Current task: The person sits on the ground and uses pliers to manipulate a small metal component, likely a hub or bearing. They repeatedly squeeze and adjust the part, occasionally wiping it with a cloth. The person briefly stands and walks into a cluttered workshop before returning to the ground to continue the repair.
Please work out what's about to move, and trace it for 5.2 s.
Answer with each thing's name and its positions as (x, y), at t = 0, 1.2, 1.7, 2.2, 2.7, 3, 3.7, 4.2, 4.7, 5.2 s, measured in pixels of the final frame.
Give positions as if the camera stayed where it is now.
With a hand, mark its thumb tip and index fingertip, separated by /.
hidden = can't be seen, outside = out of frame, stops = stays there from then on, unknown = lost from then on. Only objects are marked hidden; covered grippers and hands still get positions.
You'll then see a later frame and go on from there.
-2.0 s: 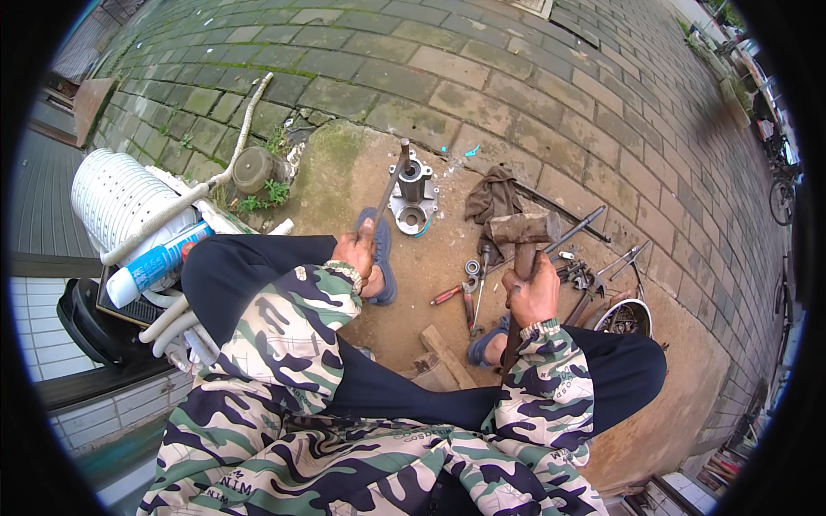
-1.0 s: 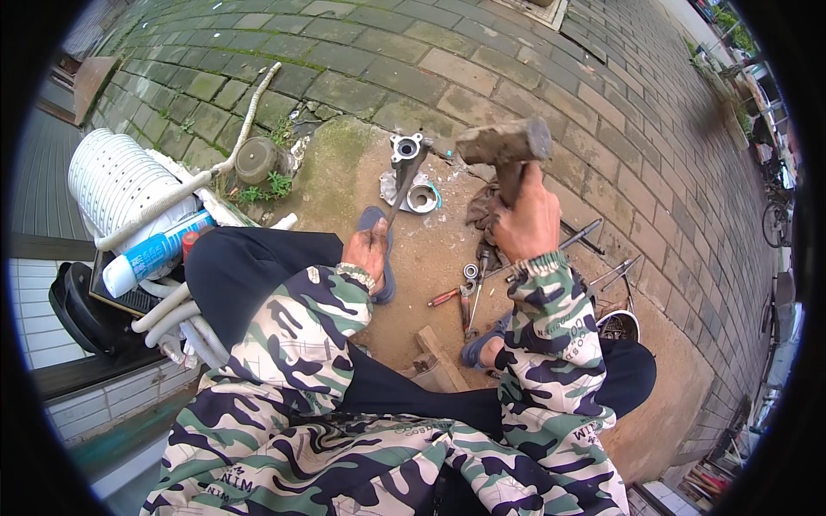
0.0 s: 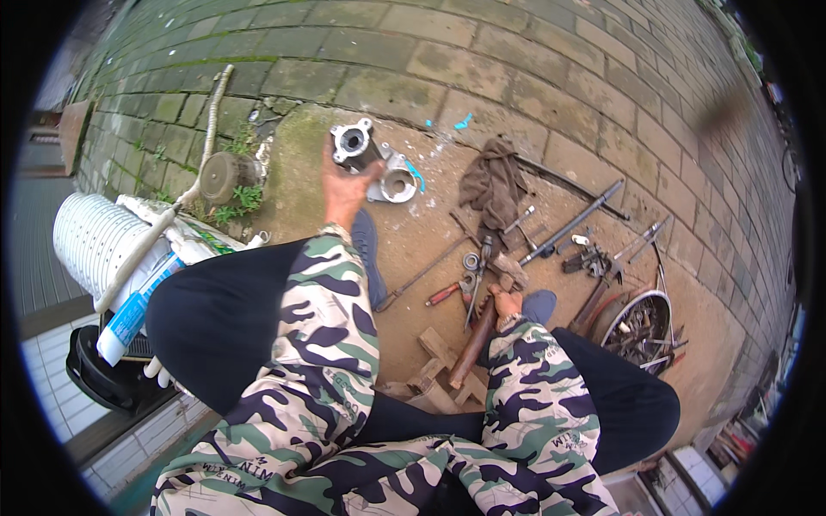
wooden-handled sledge hammer: (488, 316) (476, 302) stops
silver metal bearing housing: (365, 157) (411, 194) (439, 234) (419, 221) (426, 216) (432, 217) (453, 231) (457, 231) (450, 232) (456, 233)
long black-handled screwdriver: (480, 272) (499, 248) (609, 284) (509, 291) (477, 263) (482, 265) (489, 279) (487, 281) (490, 266) (490, 275)
left hand: (382, 163)/(338, 131) (432, 217)/(422, 173) (448, 252)/(434, 208) (409, 237)/(416, 188) (430, 240)/(433, 193) (436, 239)/(423, 195) (444, 257)/(451, 209) stops
right hand: (489, 286)/(490, 294) (491, 242)/(507, 242) (630, 275)/(633, 264) (556, 301)/(563, 286) (524, 297)/(528, 264) (530, 306)/(526, 276) (530, 330)/(509, 287) (524, 332)/(499, 289) (534, 297)/(505, 270) (531, 325)/(500, 281)

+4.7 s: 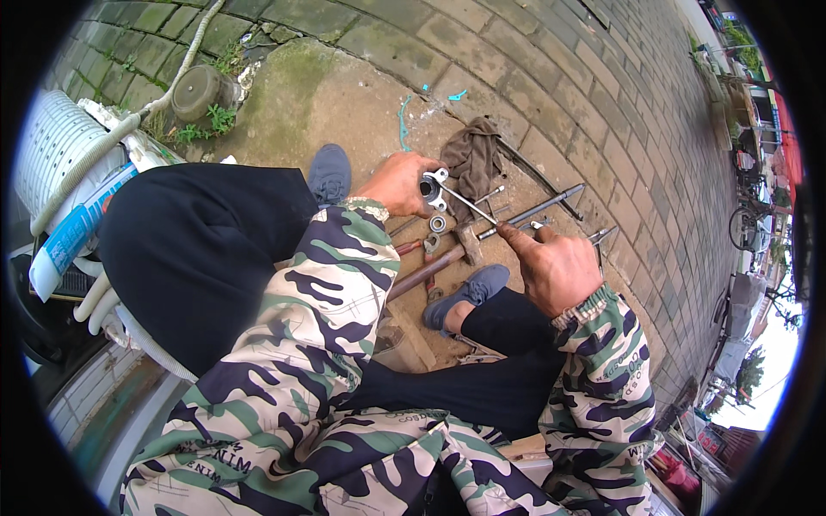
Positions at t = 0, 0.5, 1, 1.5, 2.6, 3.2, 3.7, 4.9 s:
silver metal bearing housing: (430, 191) (436, 193) (434, 190) (429, 193) (410, 193) (410, 193) (410, 193) hidden
long black-handled screwdriver: (492, 221) (490, 229) (492, 221) (516, 224) (438, 190) (438, 190) (438, 190) hidden
brown cloth rag: (472, 155) (472, 155) (472, 155) (472, 155) (472, 155) (485, 172) (750, 341) hidden
left hand: (431, 209)/(443, 169) (430, 211)/(445, 171) (432, 211)/(443, 169) (430, 212)/(441, 170) (464, 105)/(475, 86) (493, 166)/(483, 153) (760, 382)/(746, 340) unknown
right hand: (530, 254)/(506, 226) (525, 279)/(503, 234) (529, 264)/(507, 228) (540, 266)/(530, 231) (555, 279)/(548, 251) (585, 265)/(580, 257) (733, 330)/(739, 301) unknown

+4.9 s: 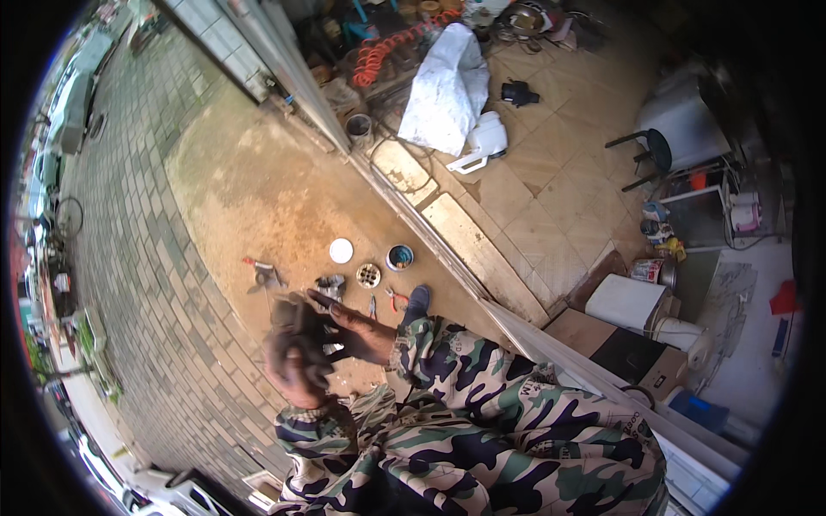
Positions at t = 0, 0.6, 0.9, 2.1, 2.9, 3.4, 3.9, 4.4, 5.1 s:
brown cloth rag: (301, 333) (504, 139) (604, 86) (662, 14) outside outside outside outside outside
left hand: (290, 358)/(287, 329) (519, 177)/(507, 117) (578, 70)/(580, 91) (658, 11)/(663, 16) outside outside outside outside outside
right hand: (329, 310)/(303, 310) (520, 113)/(501, 116) (602, 82)/(604, 83) (664, 17)/(670, 14) outside outside outside outside outside

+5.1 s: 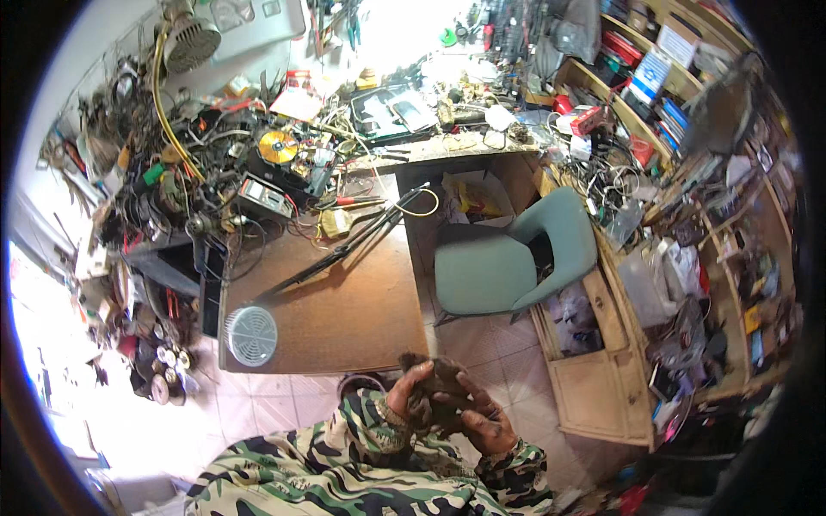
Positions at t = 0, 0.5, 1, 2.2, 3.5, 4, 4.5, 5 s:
brown cloth rag: (436, 391) (480, 297) (433, 276) (353, 196) (329, 211) (328, 205) (328, 206) (322, 217)
left hand: (424, 366)/(453, 371) (498, 298)/(483, 265) (454, 277)/(425, 252) (365, 177)/(354, 175) (305, 214)/(295, 222) (320, 208)/(308, 217) (324, 203)/(307, 213) (326, 224)/(311, 236)
right hand: (467, 413)/(459, 376) (486, 298)/(467, 284) (421, 276)/(411, 284) (352, 195)/(342, 211) outside (360, 4)/(365, 5) (362, 2)/(367, 4) (333, 26)/(332, 33)

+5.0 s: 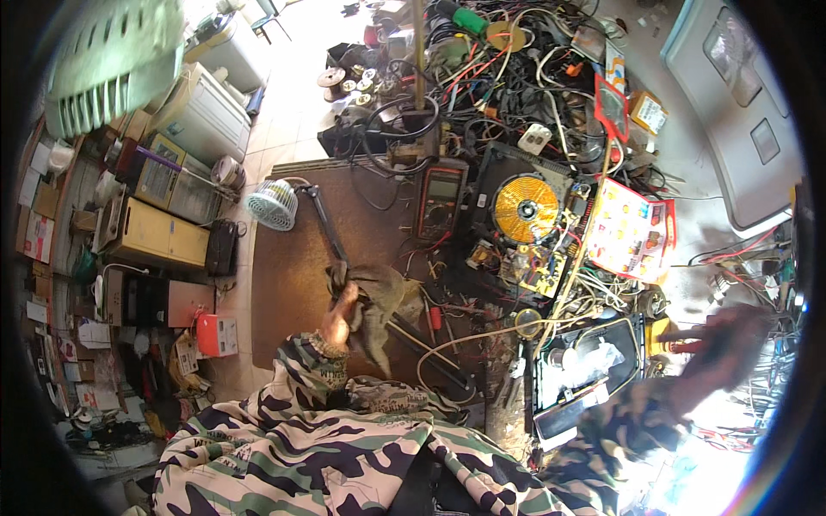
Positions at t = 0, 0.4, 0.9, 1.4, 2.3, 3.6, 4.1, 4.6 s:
brown cloth rag: (377, 303) (308, 333) (201, 368) (194, 291) (191, 112) outside outside outside
metal pliers: (703, 338) (381, 362) (189, 343) (178, 260) hidden outside outside outside
left hand: (350, 312)/(356, 287) (301, 342)/(307, 326) (198, 363)/(206, 353) (192, 294)/(202, 289) (185, 111)/(195, 107) outside outside outside
right hand: (725, 308)/(715, 304) (383, 335)/(383, 339) (183, 321)/(188, 324) (169, 265)/(176, 257) (184, 127)/(197, 112) outside outside outside

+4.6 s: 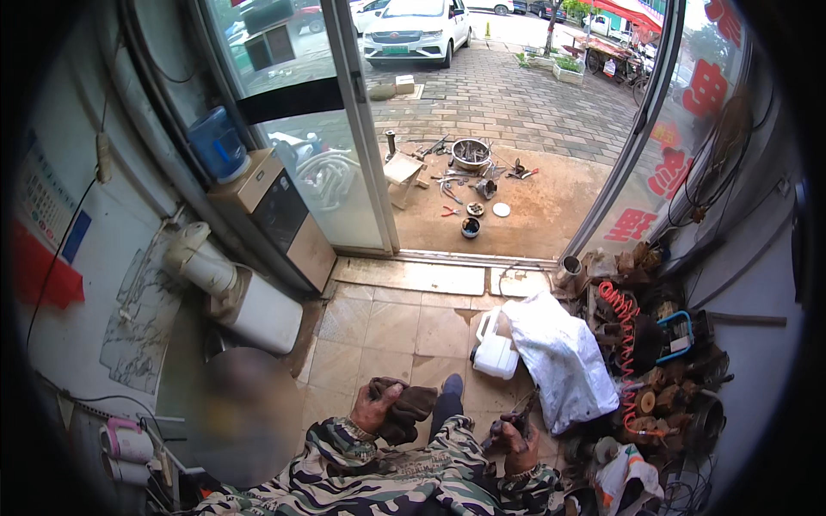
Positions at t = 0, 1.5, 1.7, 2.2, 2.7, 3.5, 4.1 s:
brown cloth rag: (401, 408) (406, 86) (398, 81) (379, 81) (378, 103) (374, 120) (402, 146)
metal pliers: (520, 423) (489, 97) (478, 92) (445, 89) (418, 96) (424, 123) (416, 122)
left hand: (398, 386)/(405, 388) (395, 78)/(399, 83) (385, 71)/(387, 77) (370, 75)/(371, 78) (371, 97)/(372, 101) (372, 110)/(375, 118) (405, 141)/(403, 144)
right hand: (510, 423)/(506, 420) (482, 98)/(483, 103) (472, 92)/(473, 98) (439, 88)/(441, 93) (419, 95)/(424, 92) (424, 124)/(426, 120) (416, 124)/(421, 120)

